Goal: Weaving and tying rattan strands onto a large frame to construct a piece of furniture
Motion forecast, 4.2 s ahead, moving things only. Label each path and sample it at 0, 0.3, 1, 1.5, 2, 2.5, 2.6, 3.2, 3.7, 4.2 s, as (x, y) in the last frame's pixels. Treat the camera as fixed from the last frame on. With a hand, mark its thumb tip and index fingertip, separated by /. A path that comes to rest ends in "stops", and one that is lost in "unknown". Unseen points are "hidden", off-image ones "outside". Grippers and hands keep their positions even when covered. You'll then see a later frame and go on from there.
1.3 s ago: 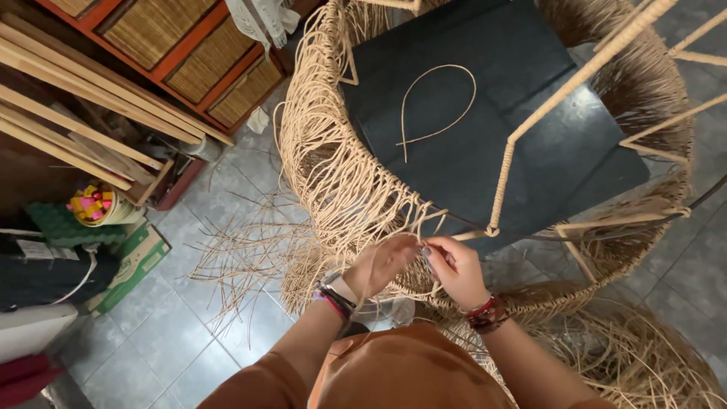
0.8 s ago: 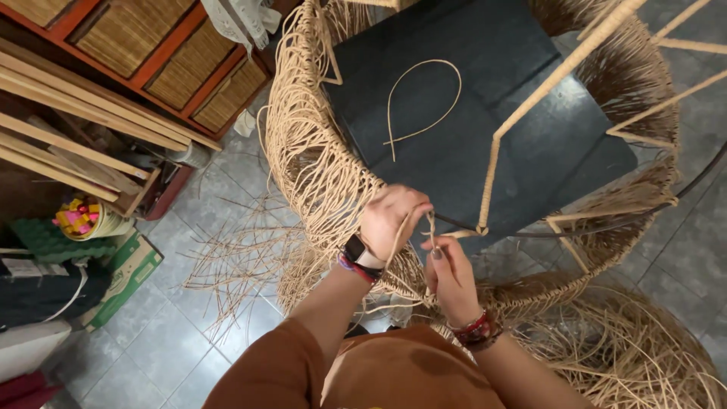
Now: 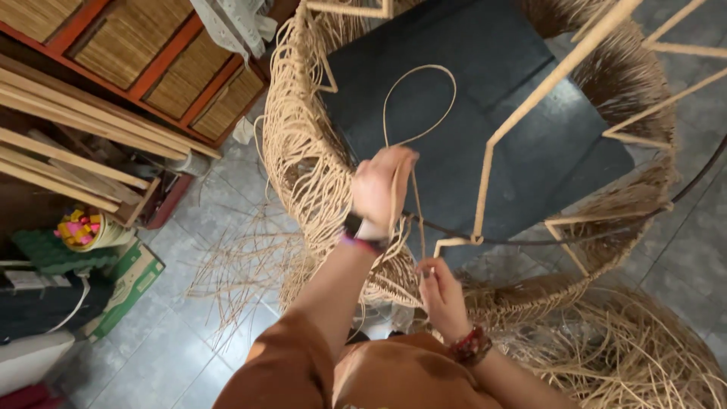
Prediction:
thin tan rattan strand: (418, 214) (414, 251) (398, 237) (390, 238) hidden hidden hidden hidden hidden hidden
left hand: (406, 160)/(411, 162) (404, 273)/(417, 283) (411, 249)/(421, 246) (327, 298)/(334, 281) outside outside outside outside outside outside
right hand: (424, 273)/(415, 275) (408, 287)/(405, 297) (418, 223)/(421, 214) (422, 261)/(424, 233) outside outside (581, 407)/(567, 398) outside outside outside

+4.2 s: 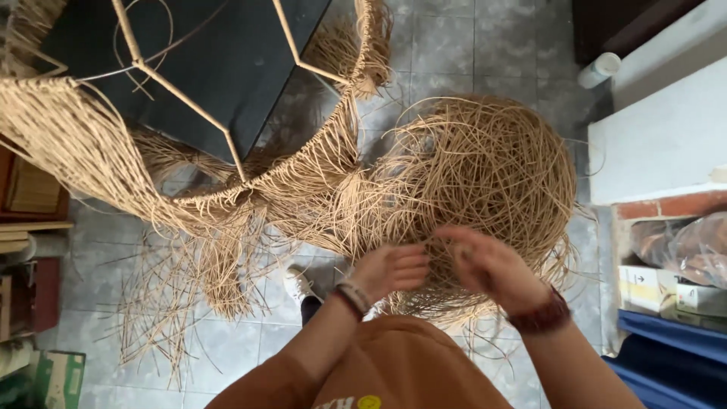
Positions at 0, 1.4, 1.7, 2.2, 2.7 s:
long tan rattan strand: (437, 250) (396, 252) (382, 267) (423, 341) (382, 363)
left hand: (394, 242)/(411, 247) (352, 264)/(376, 271) (370, 226)/(394, 229) (357, 264)/(371, 270) (395, 267)/(387, 281)
right hand: (463, 255)/(439, 228) (434, 199)/(425, 211) (398, 252)/(392, 278) (395, 261)/(405, 271) (409, 289)/(397, 304)

